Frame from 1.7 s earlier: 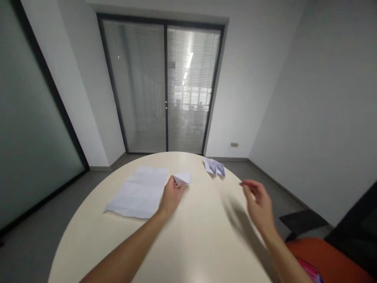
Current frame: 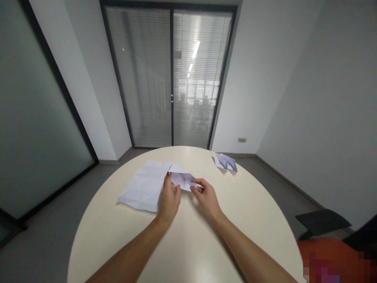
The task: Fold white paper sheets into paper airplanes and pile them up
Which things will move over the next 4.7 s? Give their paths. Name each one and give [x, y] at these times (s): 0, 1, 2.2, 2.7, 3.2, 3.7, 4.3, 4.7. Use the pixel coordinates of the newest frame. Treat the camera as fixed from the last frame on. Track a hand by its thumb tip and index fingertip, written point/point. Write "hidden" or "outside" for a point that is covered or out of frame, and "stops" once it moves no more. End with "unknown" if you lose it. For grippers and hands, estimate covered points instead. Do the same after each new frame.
white paper airplane / creased sheet: [183, 180] [189, 183] [183, 180] [185, 182] [181, 179] [174, 174] [178, 182] [183, 182]
left hand: [178, 185]/[173, 172] [174, 185]/[170, 171] [163, 179]/[165, 181] [167, 180]/[168, 183] unknown
right hand: [191, 186]/[191, 182] [208, 177]/[207, 179] [200, 183]/[196, 177] [201, 185]/[196, 182] [199, 179]/[198, 181] [203, 181]/[202, 182] [199, 183]/[205, 182] [207, 176]/[207, 173]

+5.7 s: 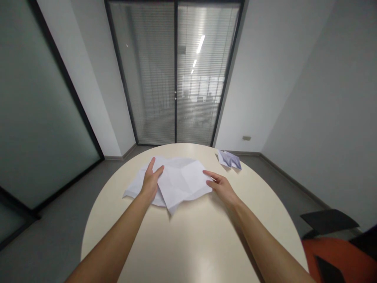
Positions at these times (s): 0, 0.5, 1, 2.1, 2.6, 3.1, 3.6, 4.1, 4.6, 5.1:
white paper airplane / creased sheet: [181, 182] [162, 169] [153, 176] stops
white paper airplane / creased sheet: [224, 159] [224, 159] [224, 159] [192, 176] [194, 179] [202, 174] [197, 175] [191, 170] [198, 174] [202, 181]
left hand: [164, 167]/[155, 157] [156, 155]/[154, 143] [183, 172]/[179, 164] [188, 180]/[177, 170] [193, 183]/[186, 175] [194, 182]/[183, 173] [181, 174]/[181, 177] [173, 175]/[177, 174] [184, 179]/[189, 175] [194, 183]/[196, 176]
right hand: [206, 182]/[204, 172] [192, 194]/[187, 188] [214, 177]/[212, 172] [205, 179]/[202, 172] [207, 173]/[206, 175] [223, 166]/[225, 167] [213, 177]/[209, 171] [218, 171]/[217, 173] [220, 172]/[223, 170] [220, 168]/[226, 166]

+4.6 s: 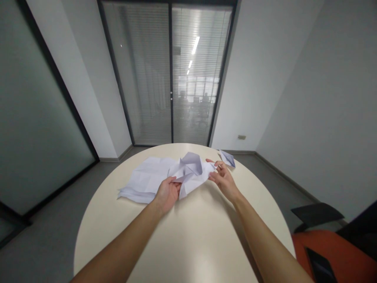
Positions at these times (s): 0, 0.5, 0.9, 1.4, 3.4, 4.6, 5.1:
white paper airplane / creased sheet: [192, 172] [197, 179] [193, 177] [194, 173] [154, 179] [145, 176] [145, 176]
white paper airplane / creased sheet: [227, 158] [227, 158] [227, 158] [227, 158] [227, 158] [228, 156] [192, 172]
left hand: [179, 178]/[183, 174] [188, 181]/[190, 175] [172, 173]/[176, 170] [172, 169]/[177, 165] [141, 165]/[140, 159] [200, 197]/[200, 183] [192, 181]/[176, 170]
right hand: [213, 170]/[216, 168] [213, 166]/[219, 165] [211, 177]/[211, 160] [213, 168]/[208, 168] [171, 216]/[164, 205] [236, 159]/[235, 163] [207, 167]/[204, 163]

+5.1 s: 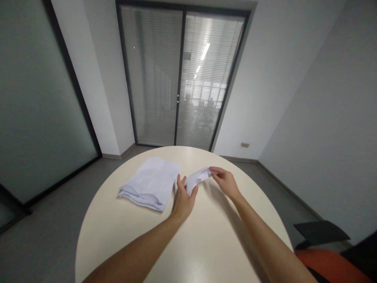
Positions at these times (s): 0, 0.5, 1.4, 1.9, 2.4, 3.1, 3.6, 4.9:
white paper airplane / creased sheet: [198, 178] [199, 181] [212, 190] [213, 189] [199, 182] [203, 181] [210, 185] [156, 177]
left hand: [196, 186]/[181, 174] [190, 183]/[191, 178] [200, 193]/[199, 184] [198, 198]/[202, 188] [183, 179]/[184, 180] [178, 173]/[178, 175] [182, 170]/[182, 171] unknown
right hand: [211, 174]/[209, 169] [210, 176]/[208, 176] [226, 172]/[224, 173] [227, 171]/[226, 173] [211, 181]/[208, 178] [233, 174]/[232, 177] [234, 177]/[232, 183] [168, 190]/[172, 178]

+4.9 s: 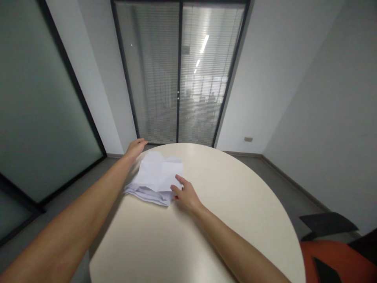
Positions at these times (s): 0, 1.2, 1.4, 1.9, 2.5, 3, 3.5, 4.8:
white paper airplane / creased sheet: [158, 173] [153, 171] [153, 171] [204, 160] [183, 187] [165, 186] [141, 170] [142, 171]
stack of white paper sheets: [149, 195] [154, 178] [155, 176] [222, 168] [194, 193] [172, 190] [145, 172] [147, 173]
right hand: [171, 186]/[175, 175] [182, 213]/[178, 205] [189, 202]/[185, 197] [215, 170]/[214, 166] [200, 189]/[199, 177] [201, 190]/[199, 186] [202, 188]/[204, 178] [201, 184]/[204, 175]

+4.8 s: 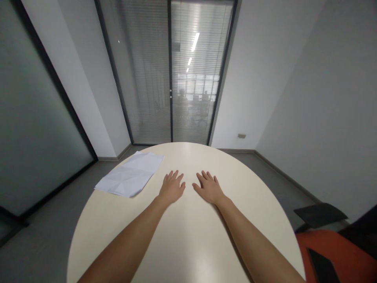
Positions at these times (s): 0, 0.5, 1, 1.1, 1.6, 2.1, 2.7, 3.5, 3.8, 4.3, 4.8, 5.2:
white paper airplane / creased sheet: [131, 174] [131, 174] [131, 174] [131, 174] [130, 172] [132, 173] [177, 178] [202, 192] [204, 194] [205, 193] [210, 190] [211, 191]
left hand: [184, 183]/[183, 174] [184, 183]/[183, 175] [173, 176]/[172, 169] [164, 174]/[163, 168] [149, 171]/[150, 170] [152, 169]/[154, 169] [192, 188]/[194, 192] [195, 192]/[192, 180] [196, 194]/[194, 182] [195, 193]/[194, 181] [196, 195]/[194, 182] [197, 197]/[195, 183]

